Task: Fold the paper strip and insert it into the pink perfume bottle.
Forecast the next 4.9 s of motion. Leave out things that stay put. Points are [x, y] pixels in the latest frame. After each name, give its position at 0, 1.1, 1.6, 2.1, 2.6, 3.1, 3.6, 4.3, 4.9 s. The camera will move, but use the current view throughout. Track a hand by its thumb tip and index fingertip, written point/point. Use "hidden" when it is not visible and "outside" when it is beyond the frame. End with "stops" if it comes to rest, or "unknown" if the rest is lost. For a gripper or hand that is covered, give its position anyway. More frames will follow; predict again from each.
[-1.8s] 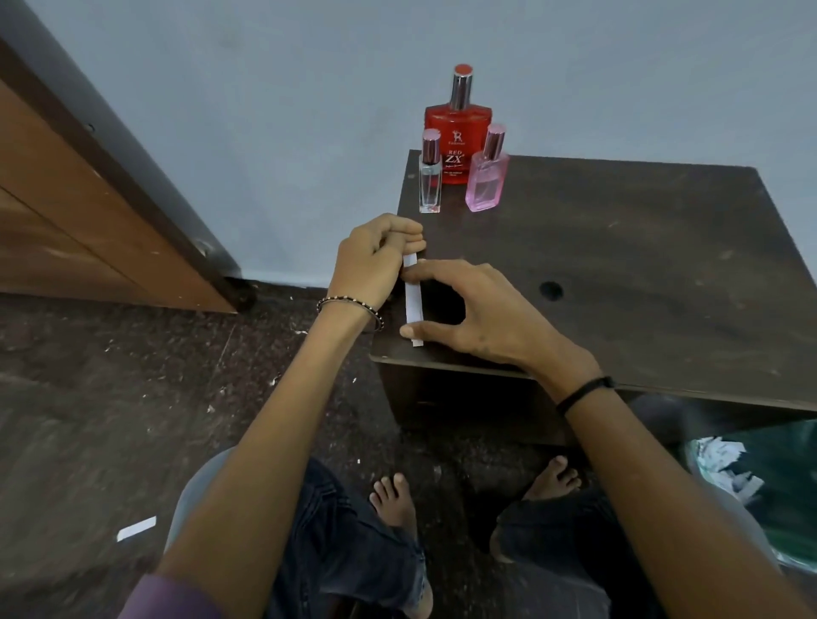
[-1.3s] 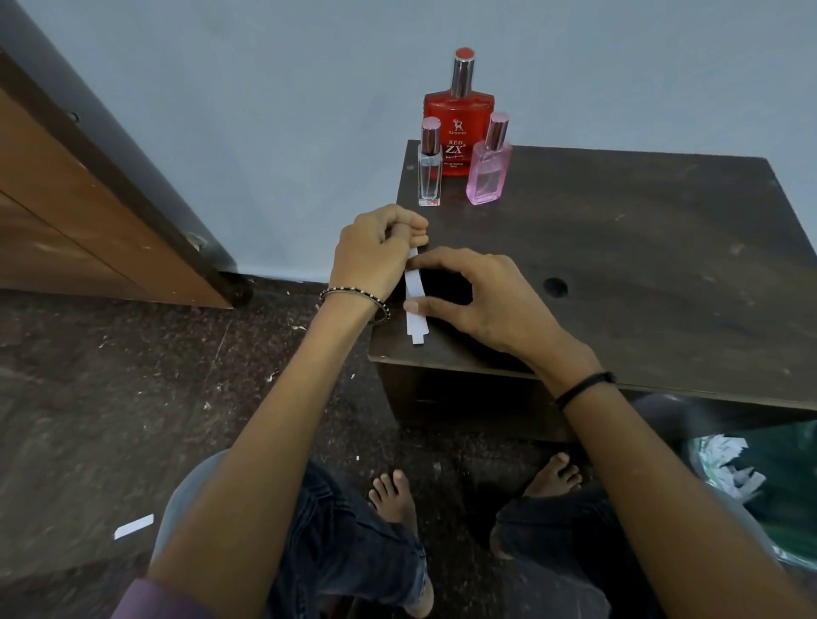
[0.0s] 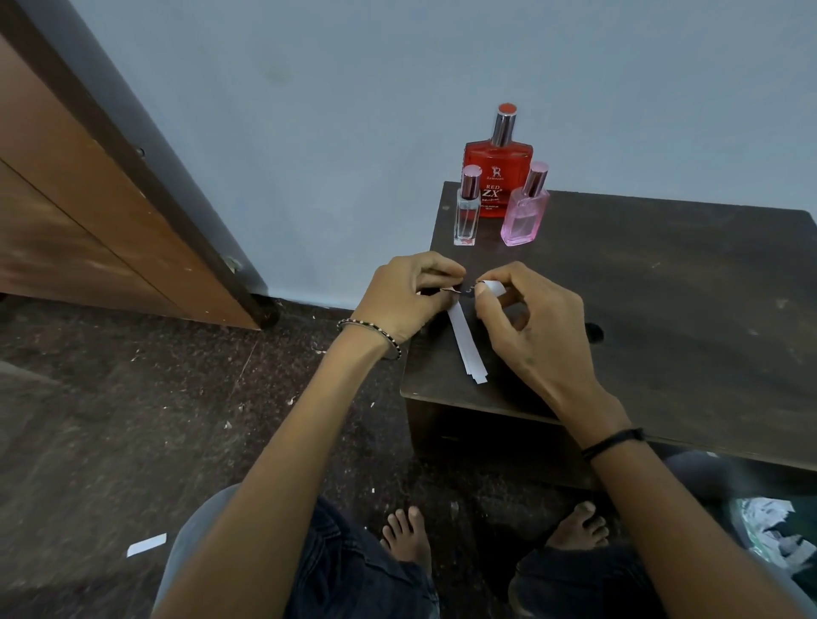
pink perfume bottle: [523, 218] [523, 218] [523, 218] [523, 218] [523, 218] [523, 218] [528, 215] [554, 243] [562, 256]
tall pink metallic cap: [535, 179] [535, 179] [535, 179] [535, 179] [535, 179] [535, 179] [539, 184] [583, 207] [592, 222]
stack of white paper strips: [466, 340] [441, 331] [428, 327] [455, 284] [404, 320] [395, 322] [418, 312] [434, 287] [476, 326]
white paper strip: [485, 287] [476, 298] [487, 287] [536, 269] [535, 283] [501, 295] [442, 295] [456, 288] [467, 276]
left hand: [451, 298]/[460, 275] [448, 282]/[438, 270] [448, 276]/[444, 278] [447, 278]/[451, 276] [505, 258]/[505, 242] [480, 243]/[494, 235] [417, 246]/[430, 243] [446, 287]/[434, 290] [475, 277]/[459, 267]
right hand: [485, 283]/[483, 289] [464, 300]/[453, 288] [466, 282]/[460, 284] [514, 270]/[510, 265] [541, 292]/[523, 259] [500, 223]/[546, 195] [505, 222]/[541, 200] [534, 243]/[573, 219] [545, 257]/[580, 231]

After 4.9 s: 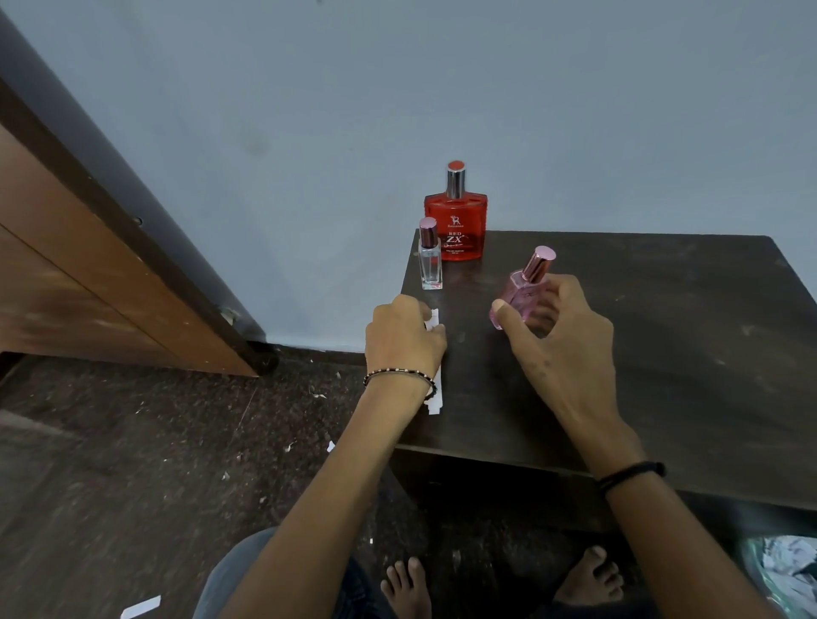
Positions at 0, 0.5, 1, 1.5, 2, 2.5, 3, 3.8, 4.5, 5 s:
pink perfume bottle: [518, 297] [543, 298] [588, 306] [588, 311] [608, 314] [585, 319] [573, 331] [612, 305] [616, 298] [591, 313]
tall pink metallic cap: [539, 264] [543, 248] [579, 263] [558, 265] [536, 262] [530, 269] [538, 279] [531, 276] stops
stack of white paper strips: [437, 370] [449, 327] stops
white paper strip: [434, 319] [473, 343] [546, 304] [548, 294] [542, 304] [542, 310] [539, 302] [539, 315] stops
left hand: [441, 321]/[426, 311] [484, 282]/[486, 269] [532, 272]/[543, 258] [556, 246]/[565, 262] [530, 242]/[538, 256] [529, 249]/[538, 265] [542, 255]/[546, 279] [531, 253]/[541, 279] stops
right hand: [499, 300]/[534, 272] [524, 296]/[549, 274] [554, 303]/[588, 286] [554, 311]/[569, 293] [581, 288]/[571, 265] [565, 311]/[567, 266] [542, 337]/[547, 284] [598, 296]/[593, 295] [581, 299]/[602, 268] [586, 294]/[575, 292]

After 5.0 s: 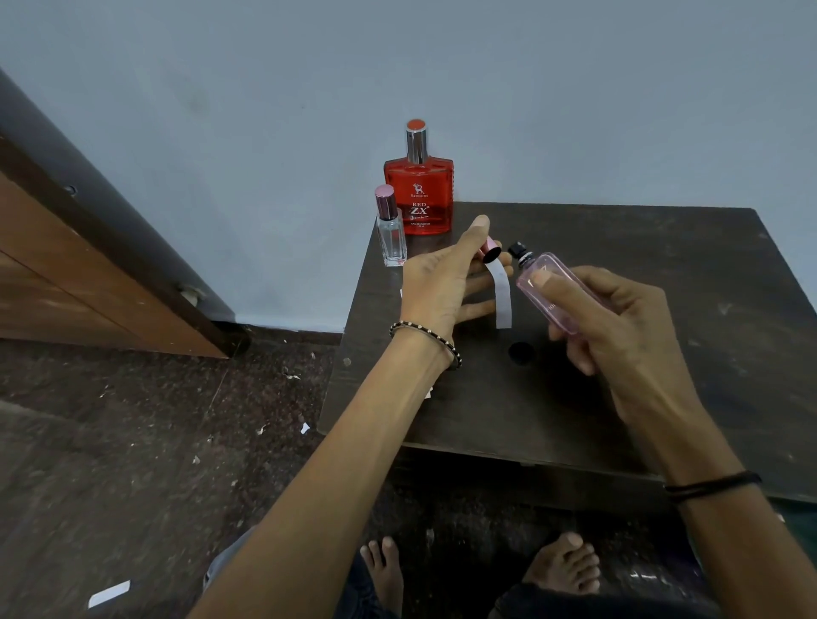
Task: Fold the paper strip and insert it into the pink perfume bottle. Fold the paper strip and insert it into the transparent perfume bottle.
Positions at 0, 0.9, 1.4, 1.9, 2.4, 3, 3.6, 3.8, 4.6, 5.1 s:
pink perfume bottle: [558, 292] [546, 297] [555, 288] [597, 268] [591, 265] [585, 261] [538, 192] [522, 198] [519, 206] [519, 206]
tall pink metallic cap: [489, 248] [521, 253] [530, 235] [589, 207] [586, 203] [592, 198] [544, 149] [526, 157] [529, 165] [529, 165]
white paper strip: [502, 294] [528, 323] [534, 312] [528, 297] [516, 268] [512, 267] stops
left hand: [491, 227]/[501, 253] [525, 240]/[535, 266] [529, 222]/[537, 251] [511, 263]/[520, 255] [521, 239]/[508, 213] [512, 237]/[509, 237] [509, 246]/[502, 231] [508, 243]/[501, 233] [494, 239]/[502, 236] [455, 242]/[462, 251]
right hand: [552, 271]/[541, 269] [543, 272]/[566, 243] [553, 268]/[577, 236] [609, 244]/[626, 224] [605, 239]/[620, 223] [592, 241]/[607, 220] [532, 188]/[550, 172] [518, 195]/[533, 178] [537, 263]/[553, 220] [462, 330]/[454, 320]

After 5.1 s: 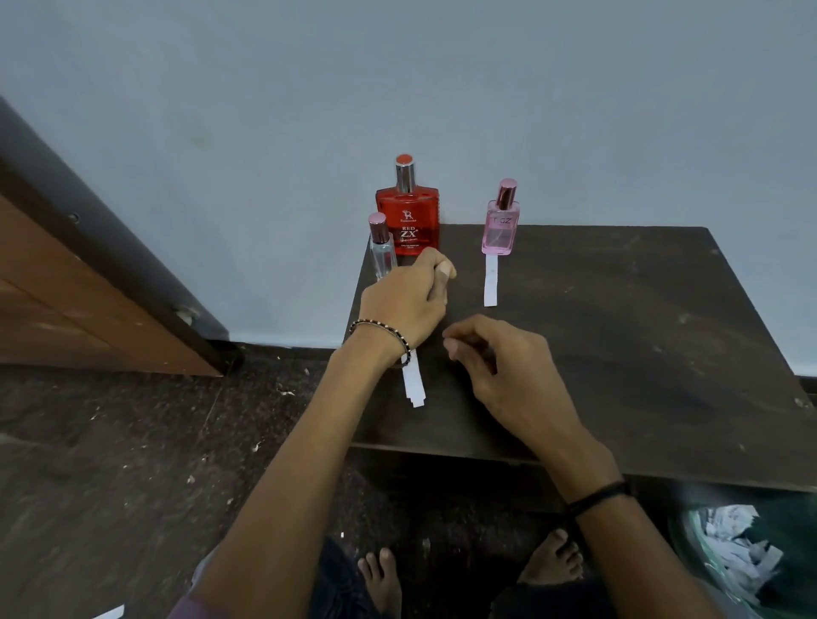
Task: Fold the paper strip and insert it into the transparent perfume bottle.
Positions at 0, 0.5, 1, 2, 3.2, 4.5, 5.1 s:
stack of white paper strips: [412, 378] [407, 353] [406, 356] [424, 351] [395, 362] [381, 363] [380, 364]
white paper strip: hidden hidden hidden [442, 321] [399, 325] hidden hidden
left hand: [443, 263]/[449, 270] [394, 275]/[401, 297] [388, 274]/[400, 287] [385, 313]/[398, 285] [395, 322]/[396, 295] stops
right hand: [451, 343]/[443, 334] [416, 404]/[410, 339] [409, 396]/[406, 341] [415, 321]/[418, 315] [415, 318]/[399, 319] [402, 342]/[383, 315] [395, 344]/[385, 313]

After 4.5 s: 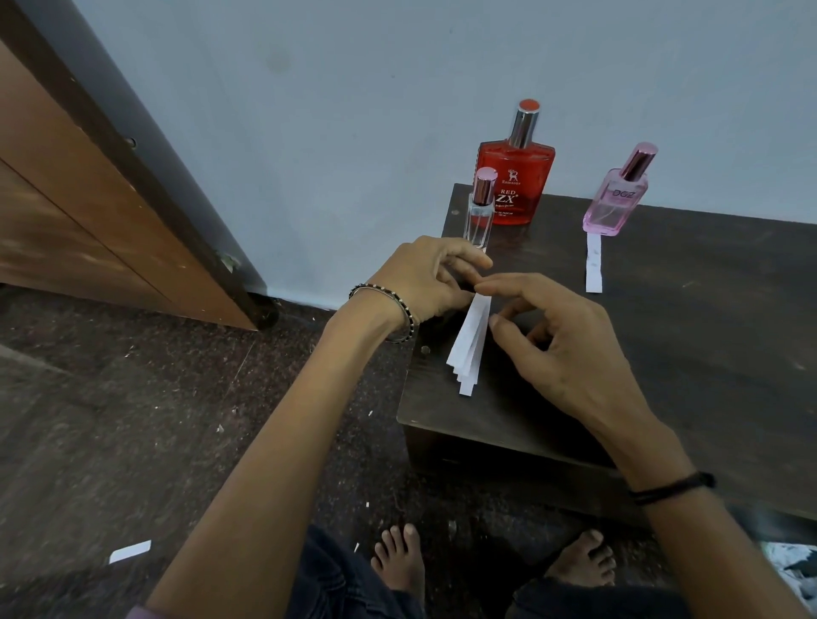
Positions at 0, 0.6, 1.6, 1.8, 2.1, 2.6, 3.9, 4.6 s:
stack of white paper strips: [471, 342] [470, 344] [480, 340] [478, 339] [480, 360] [476, 344] [478, 358] [478, 358]
white paper strip: hidden hidden [510, 296] [509, 295] [485, 325] [518, 326] [524, 330] [528, 328]
left hand: [473, 296]/[486, 264] [477, 296]/[487, 265] [491, 299]/[494, 270] [487, 297]/[502, 268] [490, 290]/[501, 272] [494, 295]/[486, 285] [523, 265]/[539, 267] [507, 303]/[529, 294]
right hand: [498, 322]/[481, 288] [489, 323]/[482, 286] [499, 301]/[501, 292] [495, 301]/[501, 289] [497, 311]/[496, 286] [509, 303]/[503, 291] [546, 304]/[535, 276] [536, 265]/[537, 245]

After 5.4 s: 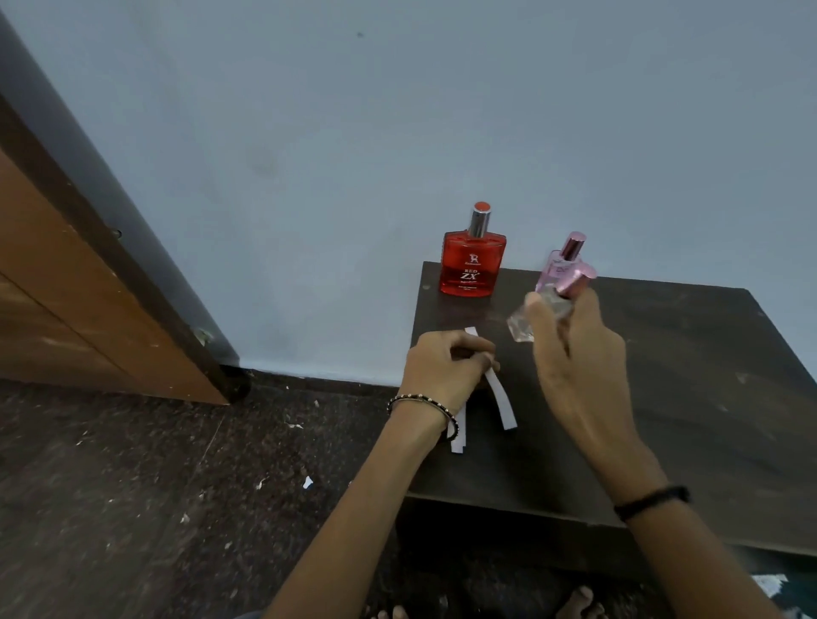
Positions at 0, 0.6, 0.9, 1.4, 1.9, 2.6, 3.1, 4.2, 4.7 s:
transparent perfume bottle: [536, 315] [604, 377] [575, 373] [602, 378] [594, 388] [580, 388] [566, 396] [614, 373] [575, 388]
small pink metallic cap: [576, 281] [584, 321] [525, 292] [515, 295] [519, 299] [543, 317] [546, 321] [527, 311] [517, 310]
white paper strip: [497, 385] [524, 347] [540, 325] [542, 344] [541, 350] [549, 359] [545, 356] [540, 361] [533, 352]
left hand: [482, 356]/[494, 348] [589, 328]/[587, 334] [537, 290]/[545, 305] [523, 287]/[534, 301] [531, 292]/[535, 308] [556, 315]/[556, 332] [560, 319]/[558, 336] [539, 299]/[545, 323] [528, 296]/[533, 316]
right hand: [537, 297]/[540, 300] [579, 366]/[578, 377] [553, 362]/[554, 382] [605, 342]/[560, 338] [589, 346]/[569, 314] [554, 377]/[558, 336] [539, 389]/[548, 344] [591, 359]/[602, 346] [548, 388]/[562, 363]

